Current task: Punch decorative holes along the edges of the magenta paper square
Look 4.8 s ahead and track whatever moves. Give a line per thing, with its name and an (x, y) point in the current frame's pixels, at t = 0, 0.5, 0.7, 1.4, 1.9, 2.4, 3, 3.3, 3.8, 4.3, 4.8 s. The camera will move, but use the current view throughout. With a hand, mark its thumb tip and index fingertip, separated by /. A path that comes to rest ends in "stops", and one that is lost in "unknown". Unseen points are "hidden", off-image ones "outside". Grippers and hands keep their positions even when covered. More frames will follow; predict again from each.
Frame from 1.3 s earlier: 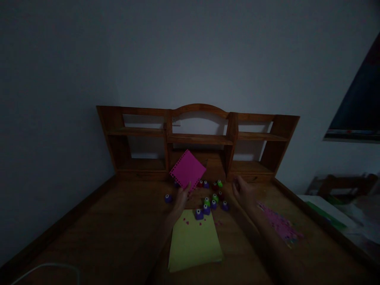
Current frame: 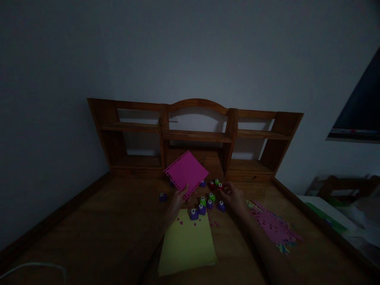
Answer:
magenta paper square: (186, 173) (188, 173) (187, 172) (197, 178) (198, 178) (200, 180) (201, 181) (201, 179) (198, 178) (191, 173) (191, 172)
red craft punch: (221, 188) (219, 186) (216, 188) (210, 195) (209, 195) stops
left hand: (190, 185)/(195, 191) (194, 189)/(192, 194) (193, 188)/(192, 195) (198, 191)/(197, 199) (198, 192)/(196, 199) unknown
right hand: (220, 191)/(221, 186) (217, 188)/(216, 185) (213, 193)/(212, 185) (209, 200)/(211, 190) (209, 201)/(211, 192) (210, 195)/(210, 198) (210, 195)/(210, 198) (209, 195)/(210, 198) (209, 194)/(210, 197) (208, 196)/(206, 198) (209, 197)/(208, 194)

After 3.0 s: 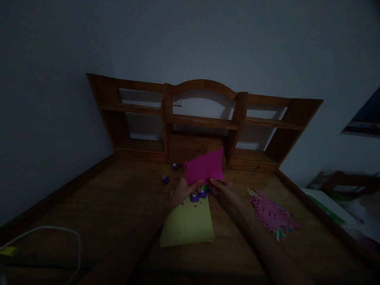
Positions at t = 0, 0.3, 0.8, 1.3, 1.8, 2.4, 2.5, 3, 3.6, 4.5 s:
magenta paper square: (204, 167) (204, 165) (201, 164) (193, 158) (193, 157) (195, 161) (197, 165) (199, 161) (195, 162) (196, 162)
left hand: (203, 181)/(200, 185) (202, 182)/(199, 188) (203, 180)/(200, 186) (194, 173)/(194, 179) (194, 173)/(192, 180) (194, 173)/(191, 179) (193, 173)/(191, 178) (198, 175)/(199, 174) (199, 178)/(199, 177) (199, 177)/(199, 179)
right hand: (211, 181)/(212, 184) (211, 180)/(211, 183) (211, 179)/(211, 182) (210, 181)/(207, 183) (211, 182)/(210, 180) (215, 180)/(213, 175) (216, 180)/(213, 176) (216, 179)/(213, 177) (214, 179)/(212, 177) (206, 188)/(206, 182)

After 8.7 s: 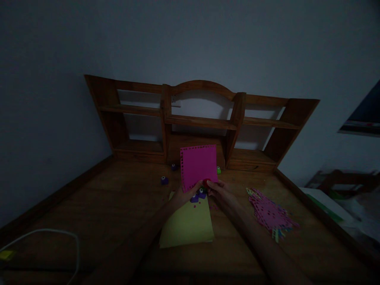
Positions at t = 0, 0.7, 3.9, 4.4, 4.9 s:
magenta paper square: (199, 166) (198, 166) (189, 161) stops
red craft punch: (207, 183) (206, 183) hidden (216, 180) (217, 180)
left hand: (202, 181)/(201, 176) (202, 183)/(202, 179) (192, 173)/(198, 181) (193, 173)/(197, 182) (195, 175)/(197, 180)

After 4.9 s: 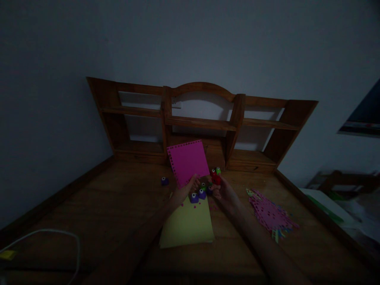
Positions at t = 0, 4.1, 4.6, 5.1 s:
right hand: (217, 174)/(213, 178) (221, 177)/(222, 174) (218, 180)/(219, 181) (219, 180)/(217, 177)

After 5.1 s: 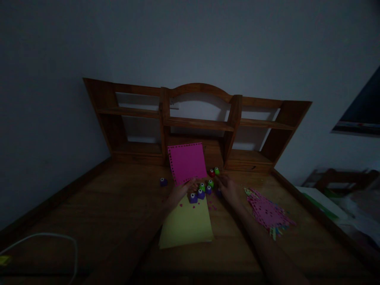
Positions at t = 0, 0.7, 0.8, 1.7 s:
green craft punch: (211, 184) (209, 182) (208, 182) (215, 174)
right hand: (218, 180)/(215, 177) (213, 187)/(209, 178) (212, 186)/(207, 178) (219, 177)/(217, 174)

